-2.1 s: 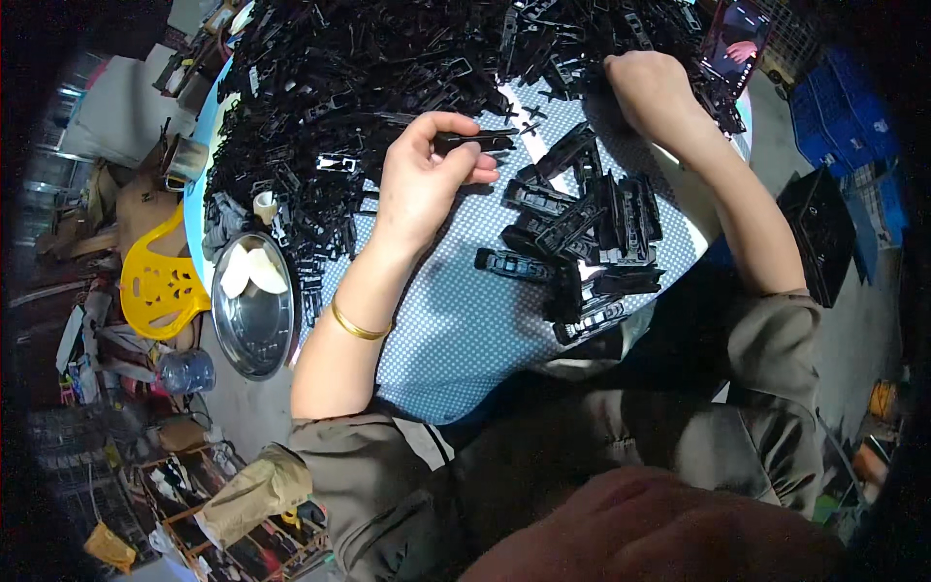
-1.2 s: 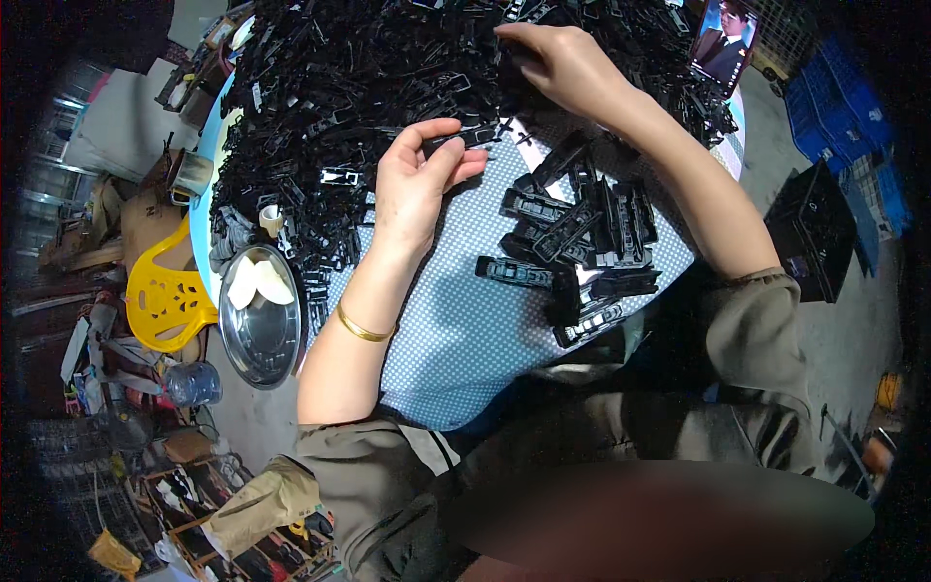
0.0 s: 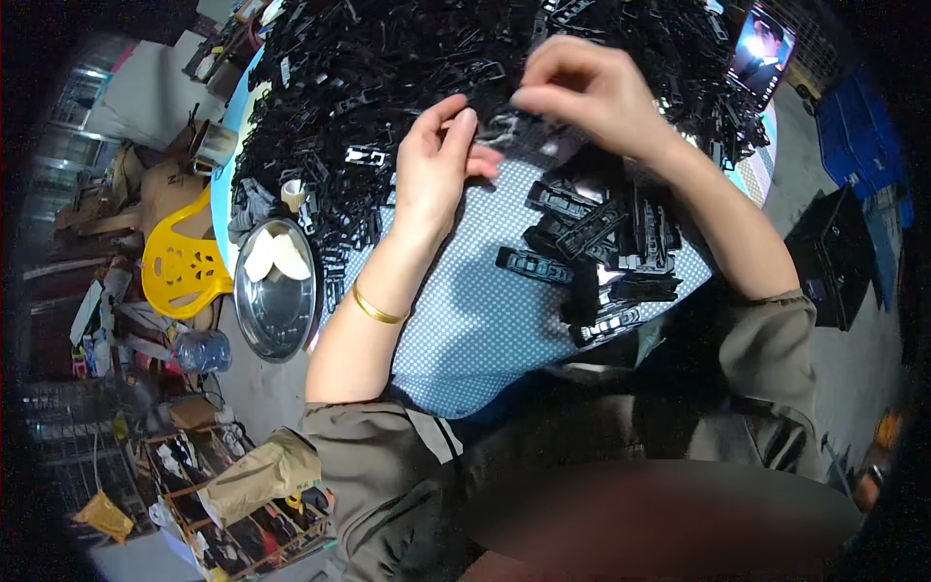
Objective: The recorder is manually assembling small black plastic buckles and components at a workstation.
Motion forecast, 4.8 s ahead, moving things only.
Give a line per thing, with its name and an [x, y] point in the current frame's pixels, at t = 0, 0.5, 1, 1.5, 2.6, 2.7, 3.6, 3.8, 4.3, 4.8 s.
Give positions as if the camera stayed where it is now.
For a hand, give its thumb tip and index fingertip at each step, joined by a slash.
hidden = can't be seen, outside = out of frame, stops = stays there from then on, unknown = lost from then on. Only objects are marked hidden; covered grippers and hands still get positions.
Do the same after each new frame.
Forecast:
black plastic buckle: [487, 128] [497, 114] [490, 108] [410, 81] [500, 123] [499, 130] [582, 176] [623, 254] [632, 268] [632, 268]
left hand: [468, 113]/[469, 105] [489, 125]/[479, 98] [469, 105]/[458, 75] [387, 89]/[390, 77] [470, 119]/[492, 107] [476, 123]/[497, 109] [568, 190]/[578, 148] [607, 271]/[630, 237] [443, 112]/[448, 89] [452, 126]/[436, 87]
right hand: [524, 106]/[528, 94] [524, 104]/[539, 104] [521, 98]/[543, 98] [471, 161]/[464, 140] [519, 128]/[494, 101] [521, 134]/[492, 111] [554, 42]/[548, 61] [540, 140]/[537, 115] [537, 139]/[528, 115] [513, 122]/[503, 96]

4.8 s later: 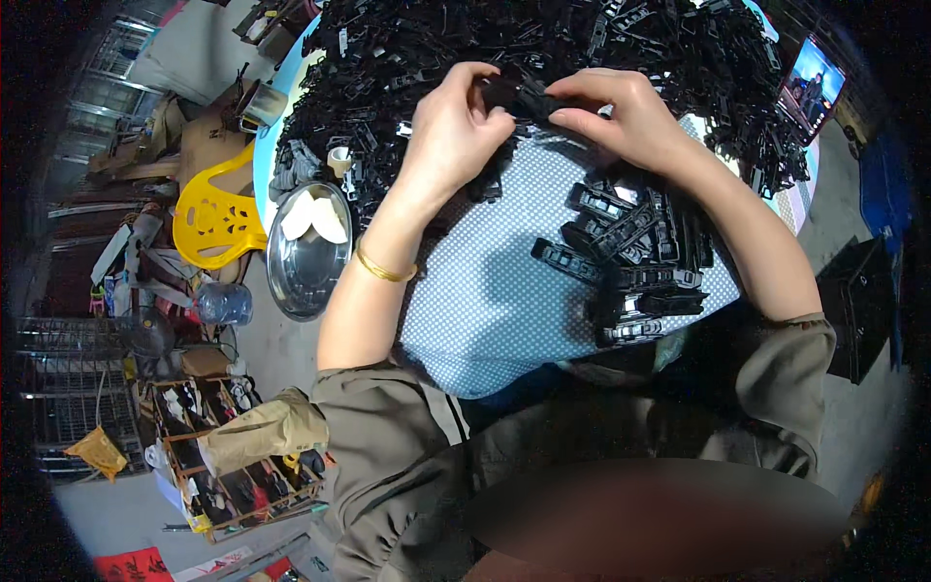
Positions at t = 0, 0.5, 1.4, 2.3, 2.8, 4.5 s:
black plastic buckle: [512, 99] [516, 95] [535, 122] [495, 91] [540, 115] [621, 218]
left hand: [501, 116]/[489, 76] [545, 128]/[508, 83] [518, 116]/[530, 107] [474, 93]/[479, 80] [524, 120]/[533, 98] [611, 233]/[635, 207]
right hand: [560, 120]/[553, 93] [560, 108]/[550, 82] [572, 135]/[551, 118] [562, 150]/[563, 124] [560, 110]/[557, 97] [696, 36]/[696, 31]

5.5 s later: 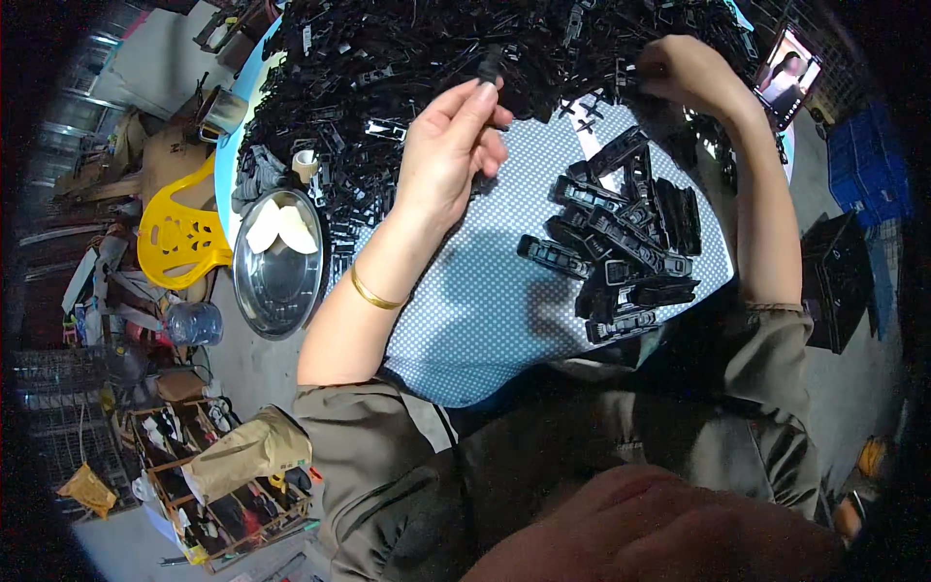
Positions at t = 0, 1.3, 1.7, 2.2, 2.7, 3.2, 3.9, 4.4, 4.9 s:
black plastic buckle: [489, 70] [522, 106] [524, 118] [508, 120] [523, 125] [517, 103] [512, 109] [520, 109] [530, 115]
left hand: [485, 92]/[504, 89] [511, 116]/[508, 94] [523, 116]/[504, 81] [502, 122]/[505, 100] [523, 127]/[525, 104] [491, 104]/[501, 91] [492, 111]/[501, 89] [519, 119]/[508, 85] [524, 118]/[520, 78]
right hand: [650, 86]/[651, 69] [545, 107]/[562, 117] [538, 117]/[576, 109] [602, 7]/outside [565, 14]/[564, 11] outside [530, 104]/[543, 86] [528, 120]/[539, 108] [557, 74]/[530, 69]

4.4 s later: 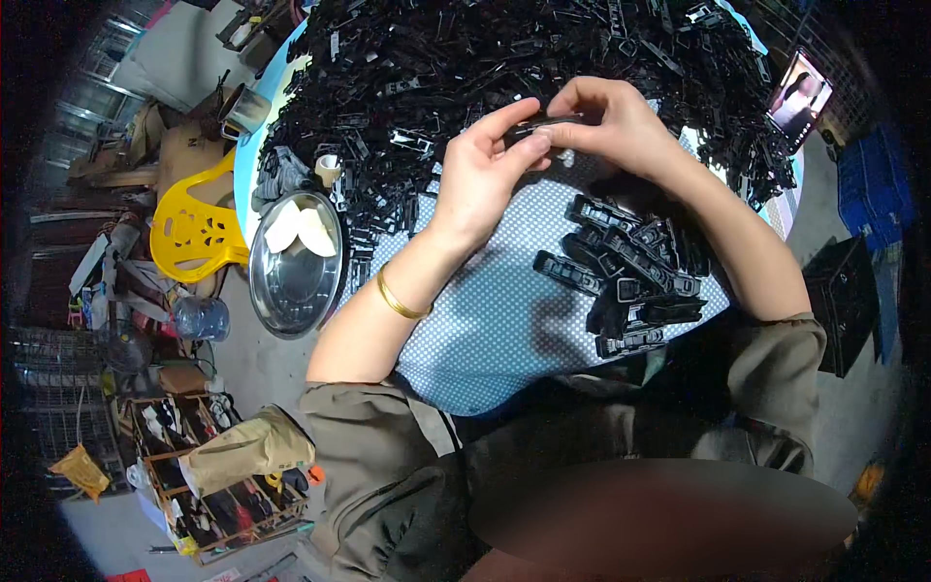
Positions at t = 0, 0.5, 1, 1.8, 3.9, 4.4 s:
black plastic buckle: [544, 127] [554, 134] [657, 286] stops
black plastic buckle: hidden hidden hidden [480, 83] [546, 136] [554, 134]
left hand: [542, 137]/[533, 102] [547, 137]/[545, 97] [576, 174]/[588, 149] [470, 104]/[468, 79] [519, 124]/[538, 115] [531, 126]/[552, 112]
right hand: [551, 138]/[561, 127] [580, 95]/[554, 88] [579, 37]/[574, 29] [638, 99]/[629, 87] [568, 144]/[557, 123] [575, 150]/[549, 133]

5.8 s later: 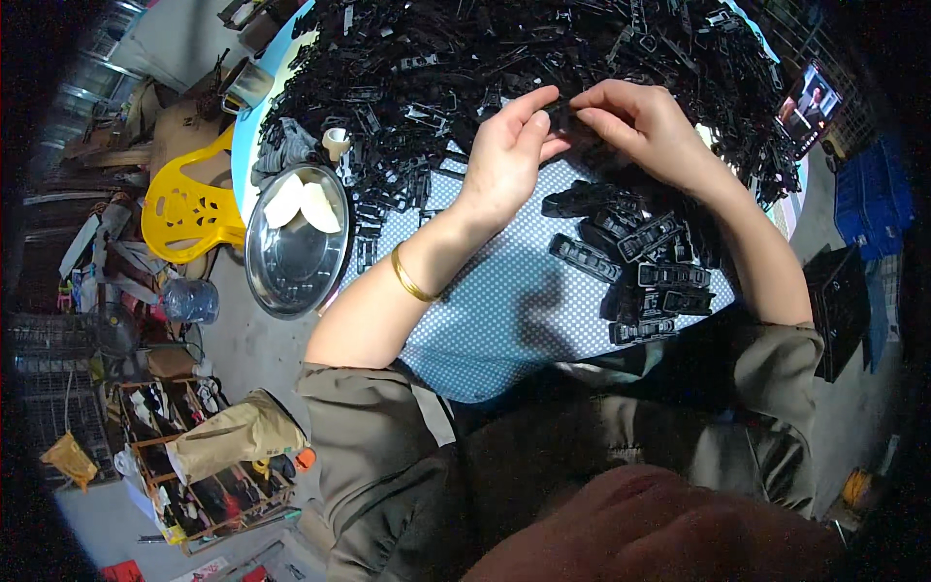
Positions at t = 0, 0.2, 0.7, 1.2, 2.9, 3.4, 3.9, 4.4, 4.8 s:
black plastic buckle: [561, 115] [570, 117] [578, 114] [576, 116] hidden hidden [596, 220] hidden hidden
bunch of assembled black buckles: [640, 255] [640, 255] [640, 255] [640, 255] [640, 255] [640, 255] [640, 255] [638, 286] [648, 293]
white woven sack: hidden hidden hidden hidden [658, 374] [634, 357] [662, 364] stops
left hand: [543, 111]/[553, 93] [540, 111]/[550, 95] [546, 115]/[560, 102] [557, 113]/[555, 92] [659, 152]/[667, 126] [619, 147]/[623, 121] [605, 268]/[602, 194] [650, 379]/[687, 310] [645, 397]/[671, 363]
right hand: [588, 114]/[575, 98] [599, 111]/[583, 94] [603, 117]/[584, 75] [601, 128]/[590, 89] [707, 357]/[706, 337] [589, 395]/[572, 384] [724, 280]/[732, 213] [690, 351]/[703, 288] [726, 368]/[722, 345]

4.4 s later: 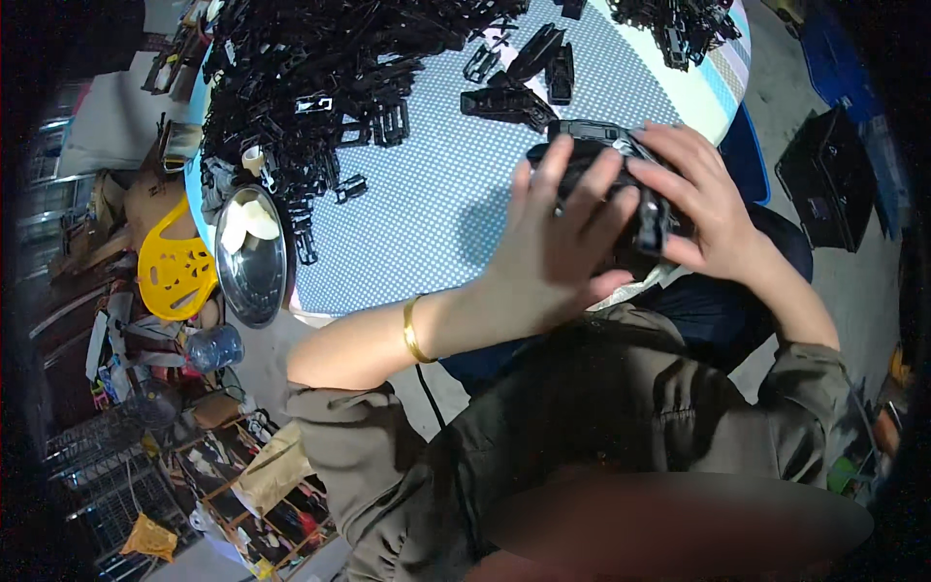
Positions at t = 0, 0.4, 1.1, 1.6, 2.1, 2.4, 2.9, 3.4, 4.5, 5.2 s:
bunch of assembled black buckles: [604, 189] [617, 194] [604, 156] hidden hidden hidden hidden hidden hidden hidden
heap of black plastic parts: [327, 51] [327, 51] [327, 51] [327, 51] outside [365, 10] [340, 30] [319, 40] [336, 40] [364, 39]
left hand: [617, 283]/[626, 193] [616, 303]/[632, 259] [621, 220]/[584, 108] [655, 301]/[716, 252] [667, 70]/[661, 8] outside [480, 13]/outside [521, 138]/[493, 64] [510, 129]/[495, 85] [480, 100]/[448, 50]
right hand: [651, 240]/[639, 163] [707, 250]/[689, 224] [604, 159]/[582, 99] [686, 249]/[680, 200] [703, 14]/outside [643, 7]/outside outside outside outside outside

